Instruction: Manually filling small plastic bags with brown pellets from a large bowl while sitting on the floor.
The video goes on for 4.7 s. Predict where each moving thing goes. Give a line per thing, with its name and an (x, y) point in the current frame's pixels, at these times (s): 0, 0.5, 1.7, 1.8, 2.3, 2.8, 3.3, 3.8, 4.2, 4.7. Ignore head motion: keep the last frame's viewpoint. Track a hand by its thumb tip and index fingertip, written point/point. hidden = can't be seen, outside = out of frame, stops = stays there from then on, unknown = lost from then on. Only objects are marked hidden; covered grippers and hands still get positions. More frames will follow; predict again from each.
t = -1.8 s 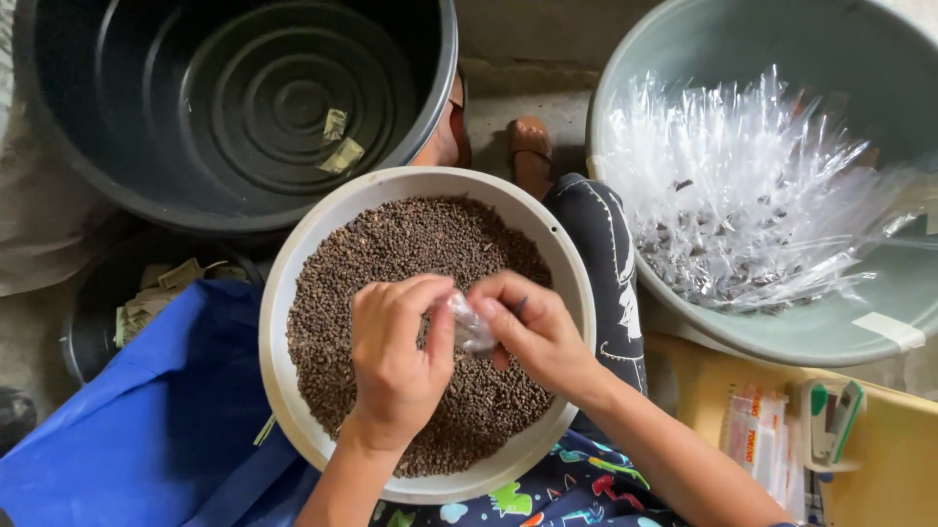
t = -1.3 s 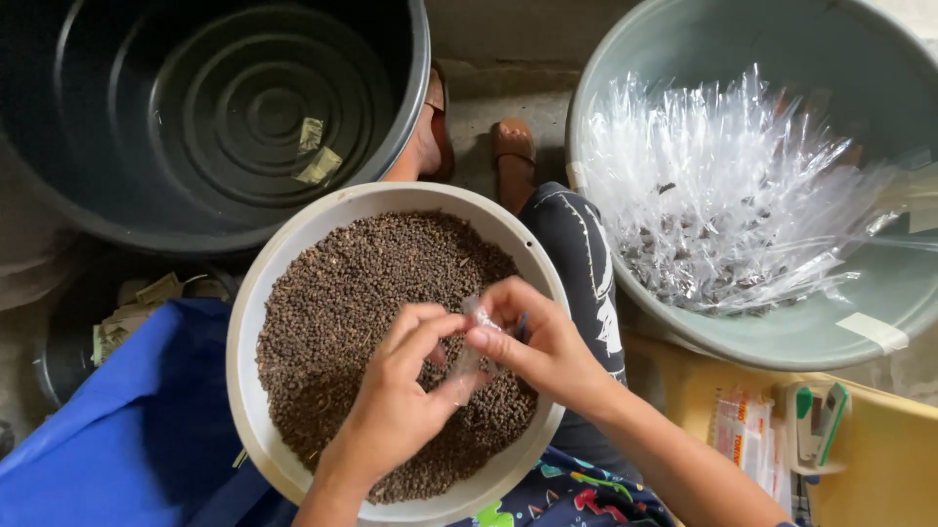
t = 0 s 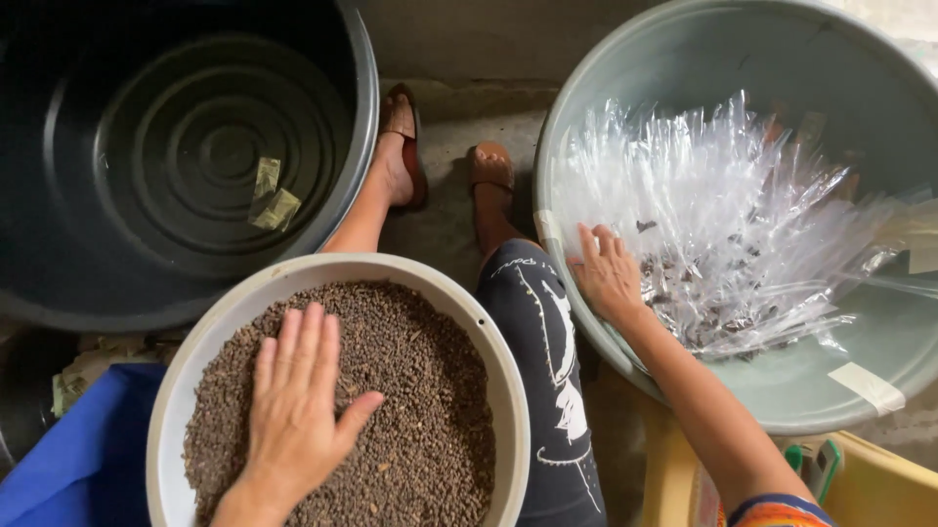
clear wrapper with orange print: hidden hidden (713, 512) (708, 501) (741, 486) outside (547, 349) (469, 439) outside outside
bundle of empty narrow plastic bags: hidden hidden hidden hidden (737, 504) outside (338, 504) (255, 464) stops
left hand: (369, 390)/(328, 314) (431, 405)/(398, 333) (352, 440)/(347, 428) (341, 442)/(333, 460) (265, 455)/(263, 438) (405, 499)/(466, 483) (365, 503)/(385, 463) outside/(329, 459) (289, 523)/(339, 510) outside/(397, 515)
right hand: (572, 260)/(585, 222) (623, 248)/(637, 225) (711, 450)/(731, 436) (697, 458)/(731, 429) (767, 473)/(801, 454) (434, 459)/(431, 458) (634, 280)/(626, 293) (493, 435)/(512, 419) outside outside

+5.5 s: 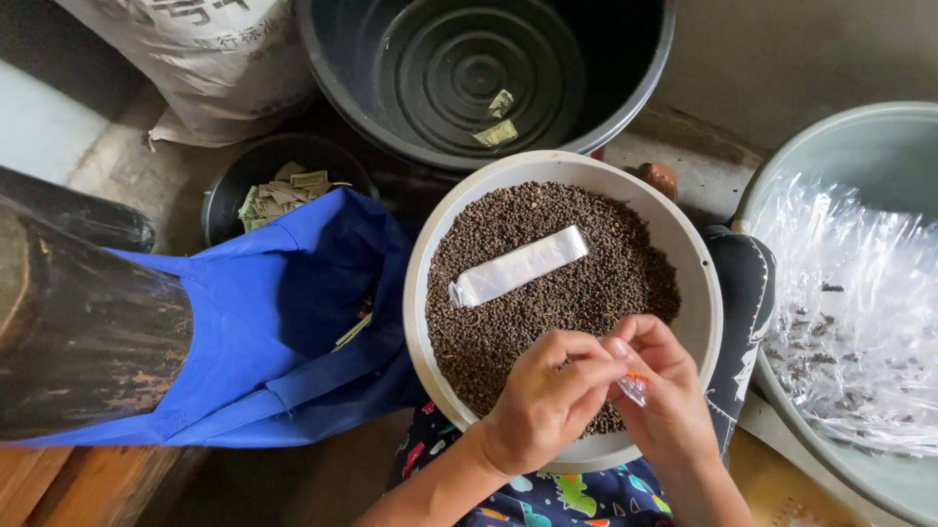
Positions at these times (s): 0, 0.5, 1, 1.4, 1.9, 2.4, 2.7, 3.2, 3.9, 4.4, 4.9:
small blue plastic spoon: (622, 367) (622, 367) (622, 367) (622, 367) (595, 368) (616, 363) (657, 362) stops
clear wrapper with orange print: (630, 384) (601, 357) (566, 350) (369, 282) (357, 321) hidden hidden hidden hidden hidden hidden
bundle of empty narrow plastic bags: (520, 266) (520, 266) (520, 266) (520, 266) (520, 266) (512, 266) (571, 260) (601, 337) (578, 342) (582, 341) (572, 333)
left hand: (614, 378)/(628, 365) (573, 352)/(582, 337) (551, 353)/(543, 351) (352, 298)/(345, 297) (345, 342)/(341, 342) (562, 271)/(542, 244) (576, 285)/(565, 246) (620, 323)/(613, 294) (593, 321)/(591, 297) (609, 327)/(595, 289) (598, 325)/(586, 296)
right hand: (619, 350)/(619, 340) (595, 359)/(593, 352) (567, 363)/(560, 344) (611, 356)/(604, 332) (609, 385)/(599, 363) (608, 381)/(601, 354) (607, 339)/(622, 278) (595, 340)/(608, 272) (620, 332)/(612, 281) (584, 336)/(602, 281) (567, 344)/(586, 289)

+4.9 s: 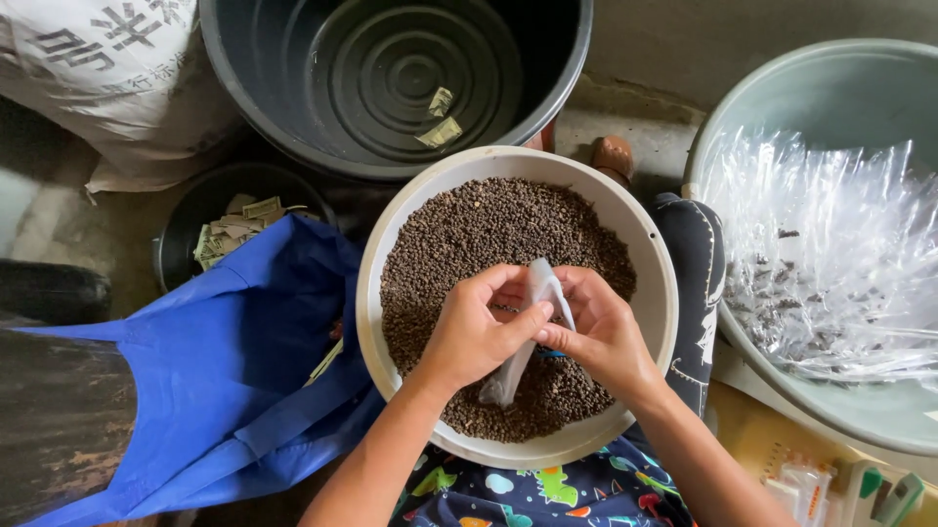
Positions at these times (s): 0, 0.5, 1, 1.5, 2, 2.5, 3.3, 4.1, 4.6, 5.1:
bundle of empty narrow plastic bags: (531, 322) (535, 334) (552, 305) (567, 293) (524, 298) (521, 286) (524, 292) (522, 301) (511, 290) (558, 293)
left hand: (554, 311)/(541, 283) (553, 311)/(542, 289) (561, 316)/(545, 288) (539, 316)/(546, 278) (495, 247)/(517, 241) (456, 247)/(487, 252) (492, 257)/(516, 264) (521, 264)/(536, 261) (523, 265)/(530, 265) (529, 278)/(536, 292)
right hand: (530, 333)/(543, 275) (534, 328)/(541, 272) (545, 320)/(550, 286) (576, 309)/(576, 285) (590, 353)/(578, 294) (606, 310)/(605, 258) (612, 281)/(600, 243) (593, 272)/(589, 276) (595, 261)/(580, 252) (593, 239)/(590, 238)

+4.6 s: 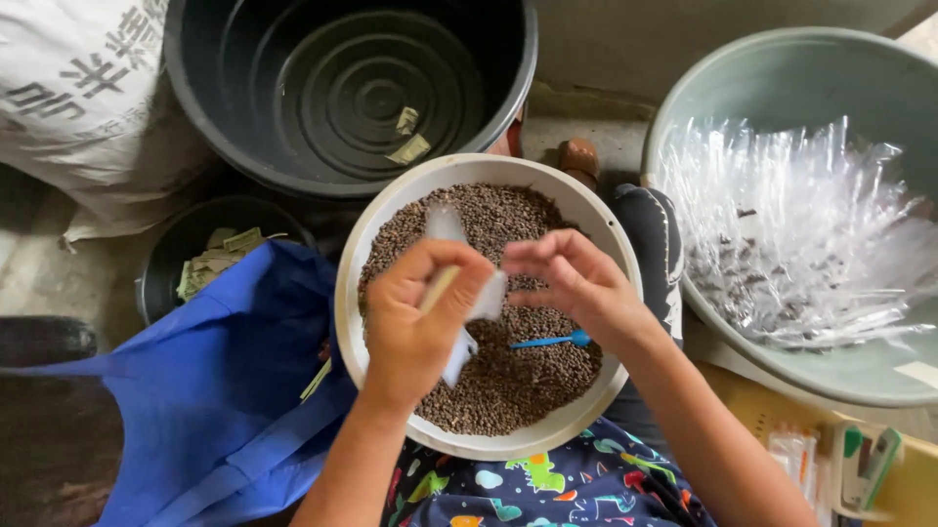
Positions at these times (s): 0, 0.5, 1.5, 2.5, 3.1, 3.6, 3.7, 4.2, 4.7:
small blue plastic spoon: (555, 341) (555, 341) (555, 341) (555, 341) (555, 341) (555, 341) (555, 341) (589, 327) (621, 313)
bundle of empty narrow plastic bags: (466, 293) (521, 293) (483, 254) (481, 257) (520, 256) (465, 251) (464, 249) (475, 261) (462, 263)
left hand: (478, 268)/(486, 268) (490, 281)/(500, 294) (497, 244)/(509, 270) (483, 238)/(508, 227) (524, 260)/(515, 227) (449, 252)/(432, 233) (457, 256)/(438, 219) (473, 281)/(455, 231) (532, 289)/(538, 291)
right hand: (557, 259)/(543, 252) (553, 239)/(551, 238) (436, 293)/(456, 310) (467, 266)/(481, 295) (532, 302)/(501, 256) (561, 209)/(558, 165) (559, 261)/(560, 250) (553, 356)/(544, 343) (628, 325)/(630, 304)

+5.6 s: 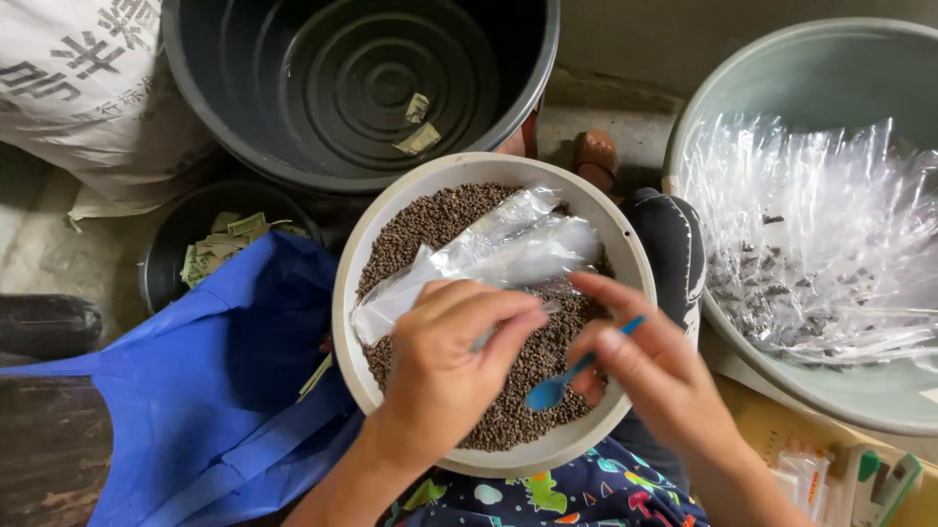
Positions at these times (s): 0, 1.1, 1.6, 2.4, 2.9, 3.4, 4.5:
small blue plastic spoon: (580, 366) (645, 287) hidden hidden hidden hidden (630, 329)
single narrow clear plastic bag: (516, 315) (572, 360) (616, 319) (543, 315) (547, 306) (558, 335) (560, 257)
left hand: (542, 323)/(542, 310) (592, 364)/(566, 302) (646, 358)/(616, 268) (548, 315)/(543, 265) (542, 290)/(551, 287) (555, 293)/(556, 300) (581, 253)/(598, 257)
right hand: (604, 337)/(578, 279) (673, 271)/(639, 289) (601, 350)/(584, 329) (570, 360)/(566, 362) (542, 335)/(548, 319) (565, 311)/(550, 316) (663, 279)/(628, 308)

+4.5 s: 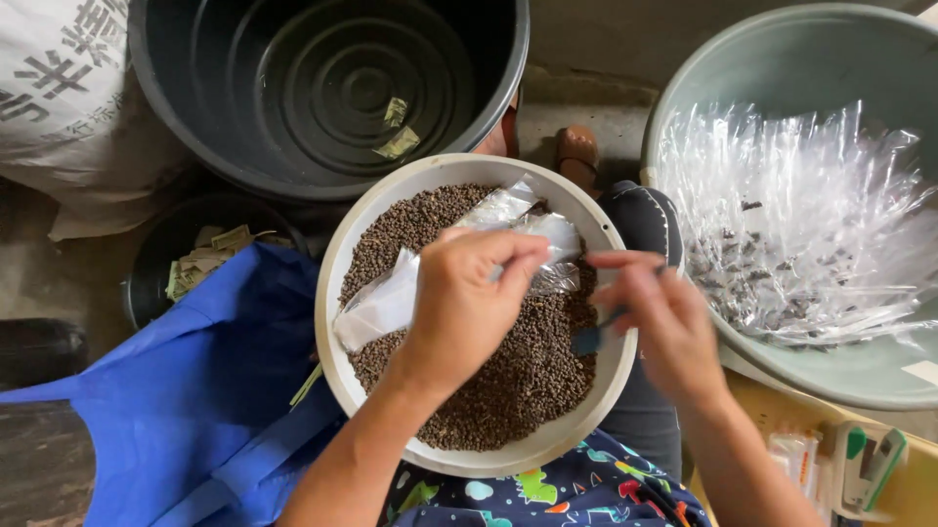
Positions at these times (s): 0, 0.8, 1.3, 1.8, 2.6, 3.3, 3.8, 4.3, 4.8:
small blue plastic spoon: (604, 325) (521, 337) (511, 357) (515, 330) (520, 297) hidden hidden (621, 376) (594, 361)
single narrow clear plastic bag: (525, 261) (516, 303) (513, 299) (496, 328) (421, 458) (494, 319) (609, 265) (556, 312) (535, 308)
left hand: (545, 255)/(561, 258) (524, 292)/(520, 270) (516, 311)/(513, 296) (512, 363)/(520, 345) (534, 508)/(390, 430) (551, 326)/(501, 273) (518, 332)/(528, 349) (484, 300)/(478, 318) (510, 325)/(529, 323)
right hand: (632, 273)/(602, 305) (530, 326)/(529, 326) (518, 336)/(511, 277) (496, 355)/(478, 342) (511, 314)/(510, 321) (554, 319)/(531, 293) (656, 243)/(657, 248) (559, 359)/(553, 340) (539, 291)/(568, 286)

